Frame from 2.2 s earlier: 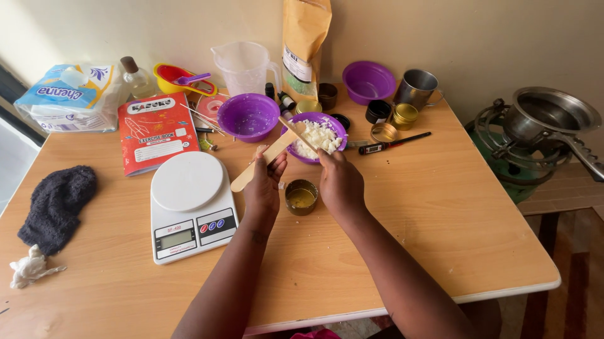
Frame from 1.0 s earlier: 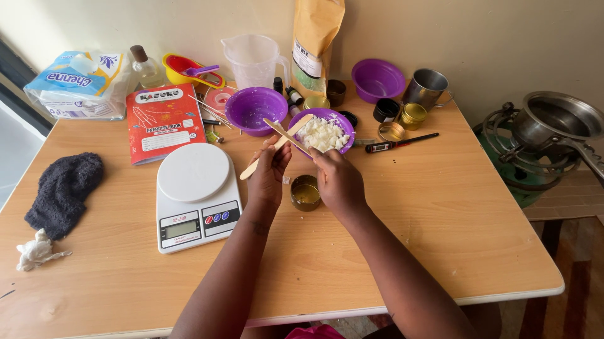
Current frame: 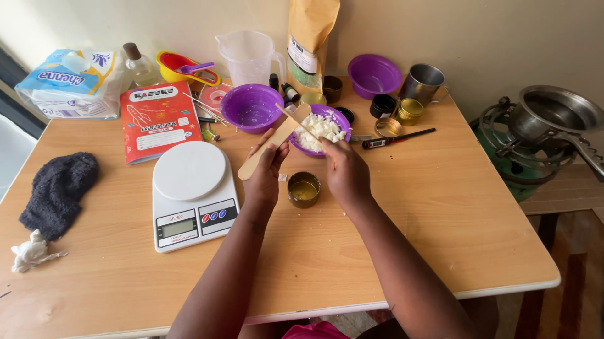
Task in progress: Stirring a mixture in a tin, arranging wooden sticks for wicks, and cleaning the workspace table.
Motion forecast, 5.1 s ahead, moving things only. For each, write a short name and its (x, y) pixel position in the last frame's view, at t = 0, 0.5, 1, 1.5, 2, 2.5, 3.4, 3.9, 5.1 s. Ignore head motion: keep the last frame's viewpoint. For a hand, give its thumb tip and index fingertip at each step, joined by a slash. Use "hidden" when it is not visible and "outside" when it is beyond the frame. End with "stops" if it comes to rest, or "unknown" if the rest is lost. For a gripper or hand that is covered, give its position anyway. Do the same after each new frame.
wide wooden craft stick: (275, 141) (276, 143) (287, 150) (284, 147) (277, 146) (273, 145) (282, 142) (290, 148) (274, 147)
wide wooden craft stick: (304, 127) (332, 129) (323, 133) (321, 136) (323, 143) (330, 127) (334, 119) stops
left hand: (273, 145)/(270, 131) (273, 147)/(273, 132) (285, 152)/(286, 139) (281, 150)/(281, 139) (276, 150)/(276, 139) (274, 148)/(271, 134) (282, 148)/(286, 135) (291, 150)/(295, 139) (273, 146)/(274, 138)
right hand: (331, 152)/(322, 138) (343, 148)/(346, 133) (333, 158)/(338, 140) (331, 158)/(337, 142) (332, 161)/(338, 146) (343, 151)/(350, 136) (350, 141)/(345, 132) (343, 141)/(340, 127) (347, 146)/(345, 128)

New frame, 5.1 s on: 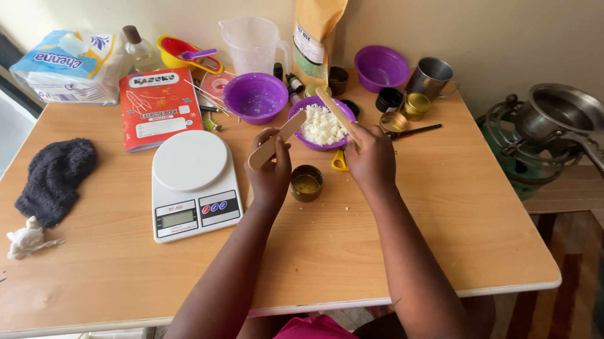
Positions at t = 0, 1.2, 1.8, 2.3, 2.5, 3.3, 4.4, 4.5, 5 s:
wide wooden craft stick: (277, 139) (285, 139) (317, 156) (408, 128) (416, 127) (351, 144) (311, 106) (299, 105) (295, 118)
wide wooden craft stick: (338, 114) (332, 129) (331, 128) (337, 136) stops
left hand: (277, 138)/(278, 131) (283, 139)/(278, 133) (325, 158)/(322, 147) (297, 147)/(298, 143) (302, 151)/(304, 154) (315, 150)/(310, 151) (290, 145)/(297, 152) (279, 144)/(290, 150) (276, 140)/(289, 150)
right hand: (352, 141)/(350, 122) (333, 136)/(338, 136) (320, 153)/(319, 136) (399, 126)/(397, 121) (407, 122)/(412, 123) (339, 136)/(349, 117) (363, 130)/(386, 108) (372, 126)/(375, 117) (367, 129)/(362, 132)

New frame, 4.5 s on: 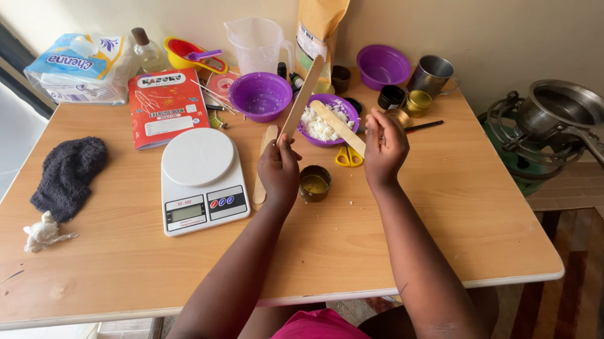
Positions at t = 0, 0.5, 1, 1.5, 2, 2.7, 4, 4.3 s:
wide wooden craft stick: (302, 100) (298, 112) (292, 89) (316, 120) stops
wide wooden craft stick: (264, 165) (264, 165) (264, 165) (264, 165) (264, 160) (263, 155) (251, 143) (293, 113)
small open round metal tin: (314, 183) (314, 183) (314, 183) (314, 183) (314, 183) (313, 182) (395, 151) (395, 151)
left hand: (283, 138)/(293, 144) (280, 135)/(292, 145) (277, 132)/(294, 133) (296, 139)/(308, 145) (285, 140)/(282, 136) (280, 186)/(260, 177) (242, 168)/(242, 162) (270, 169)/(265, 164)
right hand: (372, 119)/(375, 110) (367, 123)/(363, 126) (365, 124)/(358, 131) (359, 129)/(354, 137) (381, 122)/(370, 127) (304, 199)/(319, 153) (425, 148)/(426, 128) (360, 172)/(361, 158)

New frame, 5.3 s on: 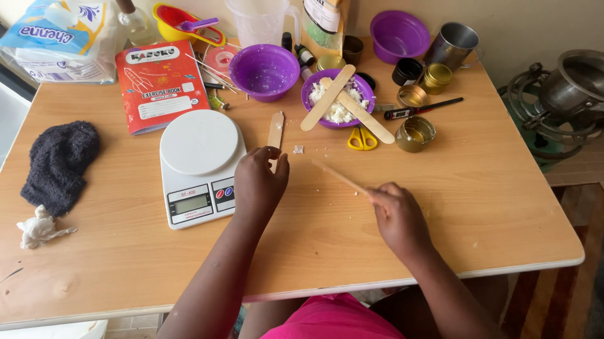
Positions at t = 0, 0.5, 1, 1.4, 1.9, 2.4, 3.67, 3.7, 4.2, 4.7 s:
wide wooden craft stick: (347, 180) (339, 161) (334, 167) (354, 171) (369, 176) (327, 180) (352, 178) (355, 177) (339, 94) (340, 101)
wide wooden craft stick: (274, 147) (274, 147) (274, 147) (274, 147) (274, 147) (274, 147) (275, 125) (277, 123) (344, 114) (334, 98)
left hand: (282, 158)/(278, 154) (278, 152)/(277, 155) (279, 152)/(278, 156) (282, 153)/(279, 156) (280, 154)/(278, 158) (278, 152)/(277, 157) (262, 149)/(256, 150) (259, 147)/(253, 148) (330, 134)/(333, 132) (321, 116)/(332, 115)
right hand: (375, 201)/(365, 193) (373, 180)/(360, 169) (373, 186)/(356, 176) (379, 203)/(369, 183) (377, 205)/(376, 183) (337, 207)/(335, 186) (362, 191)/(357, 178) (364, 190)/(359, 177) (360, 132)/(357, 105) (367, 128)/(354, 108)

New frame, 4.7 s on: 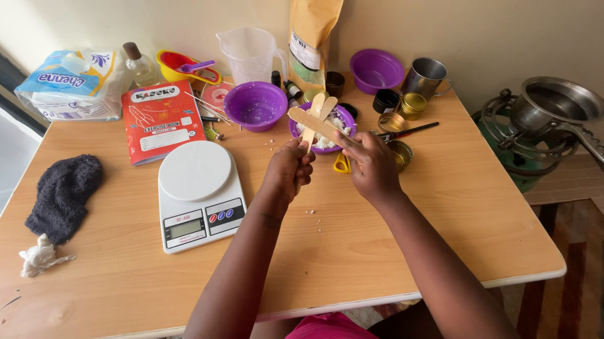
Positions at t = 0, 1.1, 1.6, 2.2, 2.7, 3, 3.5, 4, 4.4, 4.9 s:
wide wooden craft stick: (323, 128) (342, 111) (336, 124) (343, 126) (333, 133) (335, 131) (333, 128) (332, 129) (340, 122) (350, 119)
wide wooden craft stick: (311, 125) (325, 129) (316, 126) (298, 129) (308, 126) (312, 127) (315, 131) (321, 137) stops
left hand: (306, 142)/(316, 140) (318, 143)/(324, 143) (312, 137)/(322, 132) (296, 141)/(295, 137) (305, 141)/(305, 135) (307, 142)/(306, 134) (310, 147)/(310, 139) (316, 150)/(316, 144) stops
right hand: (348, 151)/(335, 134) (358, 130)/(355, 138) (355, 136)/(355, 138) (370, 146)/(362, 148) (370, 152)/(353, 144) (372, 146)/(357, 136) (368, 146)/(351, 135) (364, 145)/(351, 137) (374, 139)/(361, 131) (376, 134)/(364, 128)

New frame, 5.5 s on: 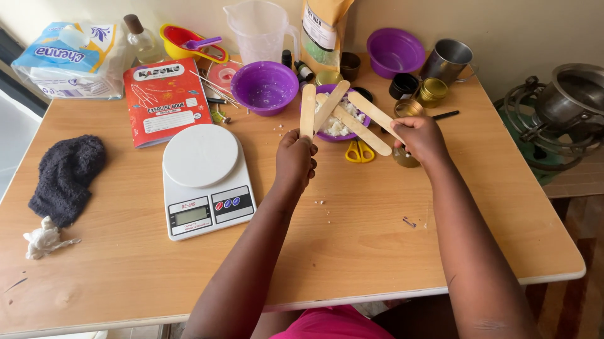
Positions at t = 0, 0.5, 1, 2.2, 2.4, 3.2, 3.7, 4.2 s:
wide wooden craft stick: (378, 116) (393, 117) (404, 90) (357, 105) stops
wide wooden craft stick: (307, 116) (306, 114) (275, 96) (326, 106) (343, 106) (322, 116) stops
left hand: (305, 139)/(309, 132) (305, 139)/(310, 132) (287, 128)/(285, 119) (304, 134)/(310, 139) (315, 139)/(315, 143) (331, 144)/(334, 142) (322, 160)/(329, 167) (318, 163)/(345, 151)
right hand: (394, 128)/(391, 123) (414, 126)/(409, 121) (412, 121)/(411, 106) (353, 148)/(343, 147) (365, 141)/(357, 138) (344, 144)/(347, 134) (321, 187)/(326, 181) (344, 195)/(329, 157)

